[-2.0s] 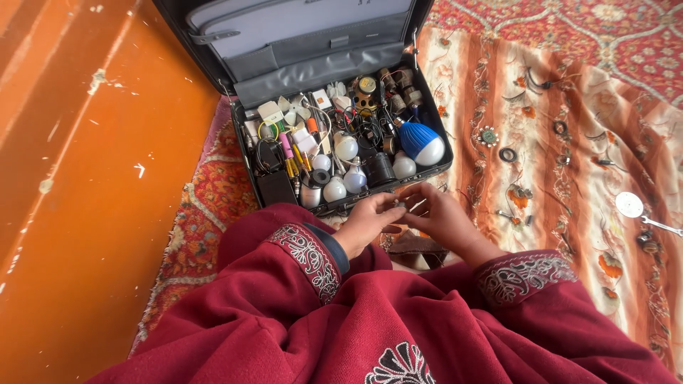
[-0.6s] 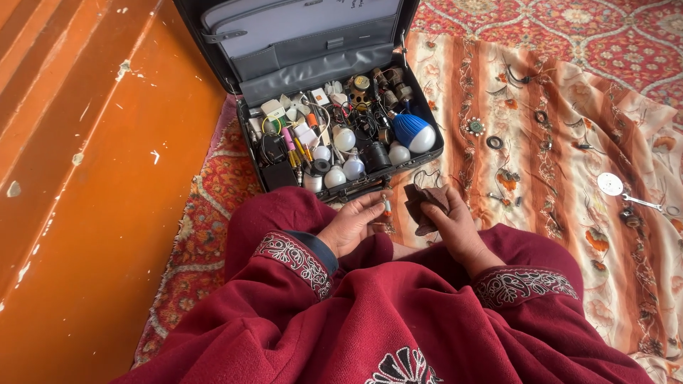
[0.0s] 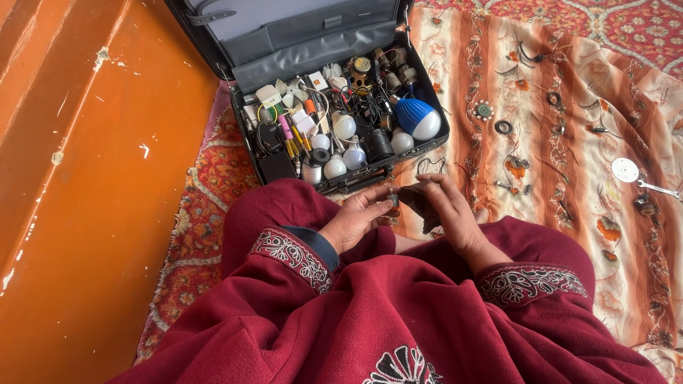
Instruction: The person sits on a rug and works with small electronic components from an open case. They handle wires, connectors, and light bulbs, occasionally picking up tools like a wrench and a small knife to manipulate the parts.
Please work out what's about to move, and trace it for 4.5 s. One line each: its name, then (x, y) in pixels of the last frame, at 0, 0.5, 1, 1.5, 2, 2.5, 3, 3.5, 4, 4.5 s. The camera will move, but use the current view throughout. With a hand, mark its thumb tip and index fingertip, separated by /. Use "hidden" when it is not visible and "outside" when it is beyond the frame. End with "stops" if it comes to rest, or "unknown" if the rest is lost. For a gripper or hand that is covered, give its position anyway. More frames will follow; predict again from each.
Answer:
brown sandpaper piece: (420, 205) (413, 216) (417, 207) (410, 215) (412, 213) (432, 198) (425, 202) (431, 200) (426, 203) (424, 211)
right hand: (428, 184)/(420, 178) (402, 219)/(402, 209) (409, 203)/(411, 189) (395, 224)/(394, 207) (394, 222)/(393, 202) (423, 194)/(429, 176) (413, 208)/(413, 190) (417, 201)/(417, 184) (417, 199)/(411, 185) (415, 212)/(409, 200)

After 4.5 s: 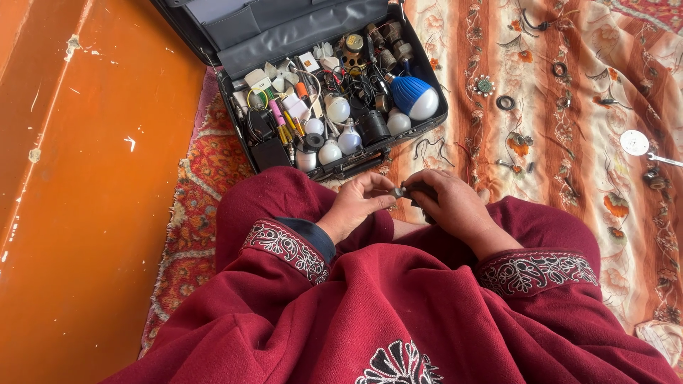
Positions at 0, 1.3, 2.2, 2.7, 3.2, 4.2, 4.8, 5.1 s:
small metal motor part: (397, 193) (391, 186) (383, 181) (385, 183) (388, 186) hidden hidden hidden
left hand: (396, 199)/(391, 184) (390, 189)/(391, 176) (383, 181)/(382, 171) (383, 182)/(379, 177) (386, 182)/(384, 176) (293, 152)/(294, 149) (289, 148)/(291, 154) (294, 154)/(290, 153)
right hand: (412, 196)/(406, 184) (412, 190)/(410, 172) (403, 202)/(401, 188) (408, 193)/(408, 176) (407, 189)/(413, 170) (298, 163)/(297, 153) (302, 165)/(300, 160) (366, 138)/(359, 133)

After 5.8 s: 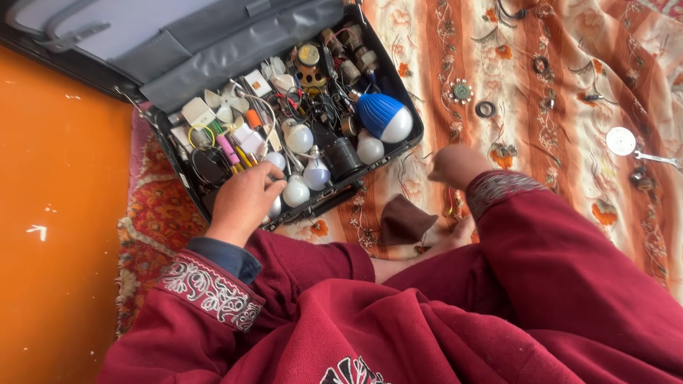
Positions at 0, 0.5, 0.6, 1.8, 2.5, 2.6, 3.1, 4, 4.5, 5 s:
thin red and black wire: hidden hidden hidden (355, 219) (340, 202) (342, 200) (355, 187) (367, 190) (357, 184) (337, 158)
left hand: (282, 185)/(282, 180) (278, 187)/(278, 180) (282, 187)/(283, 181) (347, 196)/(362, 195) (326, 174)/(330, 166) (328, 172)/(330, 167) (317, 169)/(322, 163) (375, 213)/(356, 222) (356, 194)/(357, 175) (336, 170)/(339, 154)
right hand: (425, 175)/(443, 182) (450, 196)/(464, 199) (449, 186)/(463, 195) (356, 240)/(369, 237) (360, 217)/(362, 214) (363, 213)/(366, 209) (383, 197)/(383, 198) (374, 188)/(376, 190) (350, 192)/(359, 183) (331, 165)/(339, 160)

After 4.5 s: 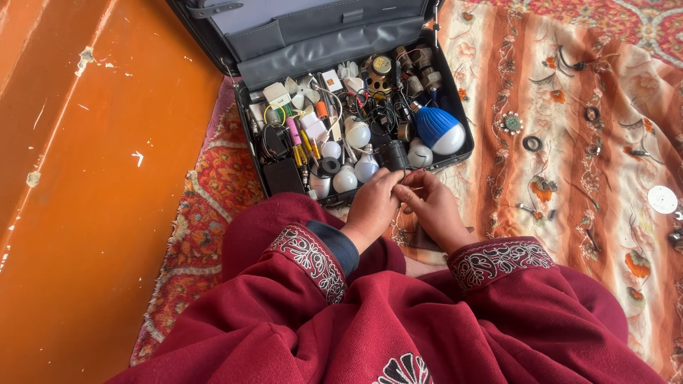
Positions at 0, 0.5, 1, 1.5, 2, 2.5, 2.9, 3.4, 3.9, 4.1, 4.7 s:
thin red and black wire: (403, 181) (391, 153) (387, 123) (383, 93) (381, 100) (378, 108) (376, 113) stops
small silver wrench: outside outside outside outside outside outside outside outside outside outside (599, 208)
left hand: (400, 190)/(404, 174) (387, 164)/(393, 151) (387, 151)/(377, 115) (414, 187)/(422, 180) (417, 185)/(426, 184) (417, 186)/(425, 181) (412, 186)/(421, 182) (404, 191)/(411, 189) (505, 208)/(510, 212) (515, 205)/(520, 209) (578, 231)/(582, 214)
right hand: (396, 186)/(404, 181) (385, 159)/(392, 157) (393, 124)/(393, 121) (389, 92)/(390, 94) (400, 65)/(412, 54) (389, 112)/(383, 96) (391, 131)/(386, 116) (560, 224)/(549, 218) outside/(681, 220) outside/(674, 212) (560, 218)/(568, 214)

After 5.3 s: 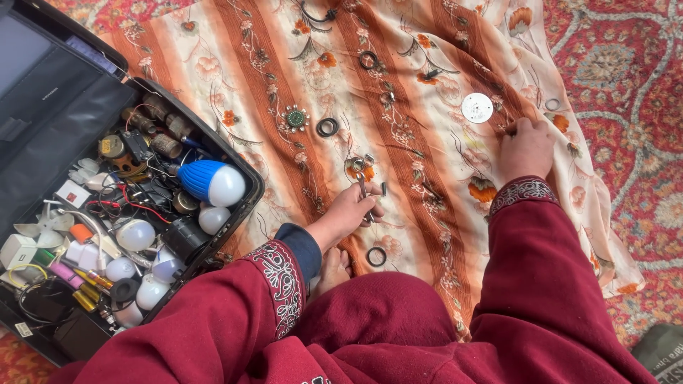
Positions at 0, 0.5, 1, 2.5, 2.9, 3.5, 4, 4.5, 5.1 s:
small silver wrench: (364, 193) (369, 181) (364, 182) (328, 172) (356, 185) (364, 166) stops
dark motor rotor with brass end: (510, 130) (389, 188) (375, 196) hidden hidden hidden hidden hidden hidden
round green circuit stator: (296, 118) (296, 118) (296, 118) (296, 118) (296, 118) (293, 106) (329, 144) (346, 177) (352, 181)
thick black ring: (328, 127) (328, 127) (328, 127) (328, 127) (328, 127) (328, 125) (378, 168) (383, 192) (383, 192)
dark magnet ring: (368, 61) (368, 61) (368, 61) (368, 61) (368, 61) (368, 61) (368, 61) (365, 60) (378, 168)
left hand: (373, 198)/(379, 191) (365, 160)/(389, 167) (372, 180)/(380, 183) (341, 180)/(342, 174) (349, 194)/(355, 184) (293, 128)/(305, 106) (333, 154)/(331, 132) (345, 188)/(345, 155) (343, 195)/(347, 178)
right hand: (506, 137)/(512, 134) (375, 197)/(372, 180) (548, 109)/(542, 100) (476, 104)/(484, 99) (406, 168)/(397, 171) (331, 139)/(325, 114) (368, 183)/(367, 163) (365, 69)/(368, 53) (370, 177)/(371, 172)

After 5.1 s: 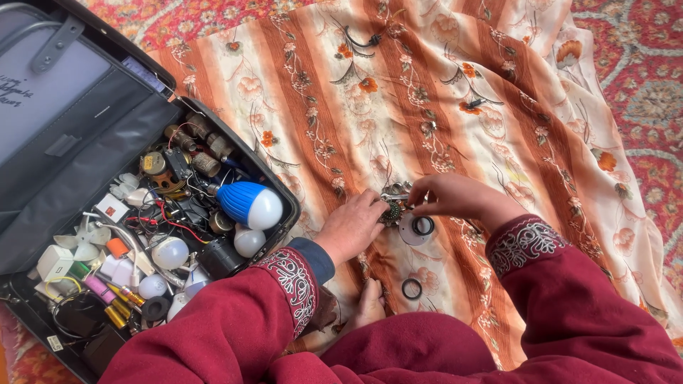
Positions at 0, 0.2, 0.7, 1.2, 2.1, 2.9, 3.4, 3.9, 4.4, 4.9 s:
small shiny metal bushing: (429, 127) (429, 127) (431, 126) (407, 204) hidden hidden hidden hidden hidden hidden
short black cable with connector: (360, 43) (360, 43) (360, 43) (360, 43) (353, 73) (401, 191) (253, 348) (294, 333) (281, 317) (260, 300)
left hand: (380, 227)/(385, 209) (380, 227)/(385, 210) (376, 220)/(377, 205) (371, 224)/(375, 208) (349, 237)/(353, 225) (329, 296)/(330, 266) (270, 379)/(270, 350) (291, 360)/(300, 338) (292, 343)/(299, 324) (276, 323)/(279, 302)
right hand: (411, 211)/(411, 205) (466, 117)/(471, 105) (431, 139)/(433, 125) (418, 215)/(411, 203) (353, 108)/(358, 97) (405, 206)/(405, 198) (269, 345)/(270, 340) (291, 303)/(298, 306) (276, 315)/(284, 312) (282, 306)/(283, 291)

